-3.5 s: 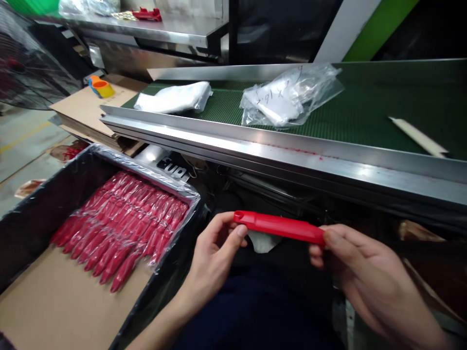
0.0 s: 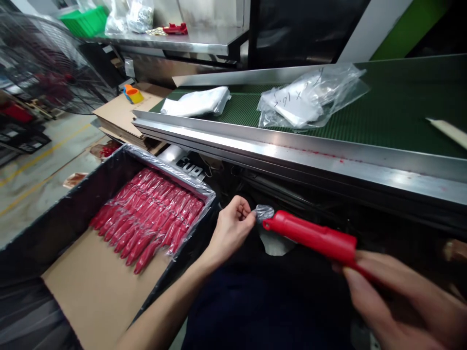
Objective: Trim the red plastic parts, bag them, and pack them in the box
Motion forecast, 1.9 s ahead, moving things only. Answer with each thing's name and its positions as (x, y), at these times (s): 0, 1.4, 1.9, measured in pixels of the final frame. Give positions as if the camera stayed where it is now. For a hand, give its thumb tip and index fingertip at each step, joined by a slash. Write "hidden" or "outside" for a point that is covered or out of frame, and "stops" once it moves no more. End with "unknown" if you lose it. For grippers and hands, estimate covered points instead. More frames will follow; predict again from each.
red plastic handle part: hidden (269, 223) (258, 244)
small clear plastic bag: (263, 213) (239, 211) (246, 225)
left hand: (255, 213)/(252, 213) (249, 225)/(254, 226) (244, 226)/(247, 233)

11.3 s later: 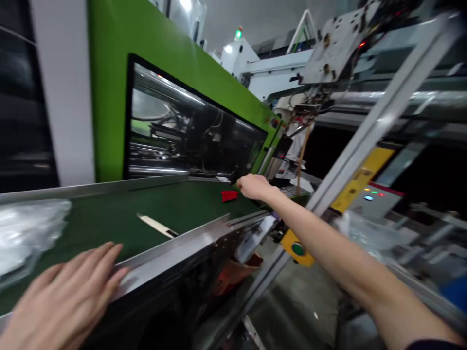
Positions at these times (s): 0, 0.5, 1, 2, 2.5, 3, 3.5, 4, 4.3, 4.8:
red plastic handle part: (229, 197) (220, 195) (157, 208) (160, 215) stops
red plastic handle part: (230, 193) (230, 193) (230, 193) (74, 300) outside outside hidden hidden hidden hidden
cream-handled trimming knife: (158, 226) (158, 226) (158, 226) (158, 226) (158, 234) (117, 307) hidden hidden hidden hidden
right hand: (234, 196)/(236, 191) (217, 199)/(219, 192) (168, 203)/(169, 196) (75, 299)/(83, 277) (152, 229)/(159, 230) unknown

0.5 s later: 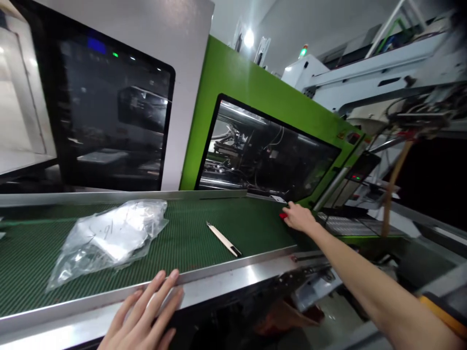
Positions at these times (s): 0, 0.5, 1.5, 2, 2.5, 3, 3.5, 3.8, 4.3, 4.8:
red plastic handle part: (285, 216) (225, 217) (227, 225) stops
red plastic handle part: (292, 216) (292, 216) (173, 282) outside outside hidden hidden hidden hidden outside
cream-handled trimming knife: (224, 239) (224, 239) (224, 239) (225, 243) (203, 307) outside outside outside outside hidden
right hand: (281, 219)/(283, 212) (234, 215)/(234, 207) (199, 294)/(197, 273) (221, 237)/(226, 239) unknown

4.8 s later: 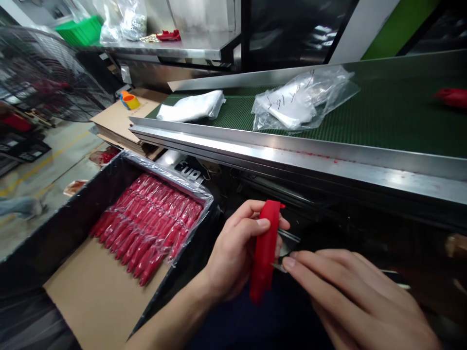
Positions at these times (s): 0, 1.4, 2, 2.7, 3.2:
red plastic handle part: (265, 251) (270, 271) (270, 277) (270, 276) (259, 289)
cream-handled trimming knife: (292, 269) (337, 232) (335, 243) (338, 242) (339, 237)
left hand: (270, 222)/(277, 219) (302, 251)/(288, 243) (290, 258)/(297, 256) (295, 275)/(294, 262) (257, 243)/(287, 261)
right hand: (316, 284)/(283, 268) (328, 243)/(302, 223) (340, 263)/(312, 244) (335, 253)/(313, 234) (344, 262)/(317, 246)

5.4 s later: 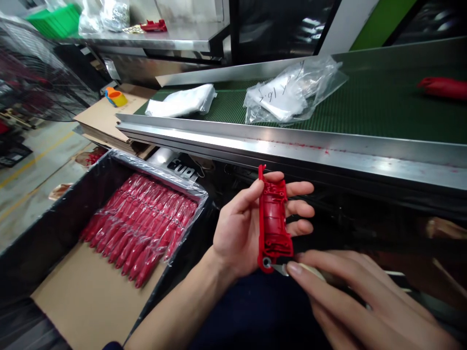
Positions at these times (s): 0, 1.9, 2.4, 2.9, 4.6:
red plastic handle part: (448, 88) hidden (422, 216) (311, 279) (291, 251)
red plastic handle part: (274, 221) hidden (370, 108) stops
cream-handled trimming knife: (310, 272) hidden hidden (355, 240) (365, 253)

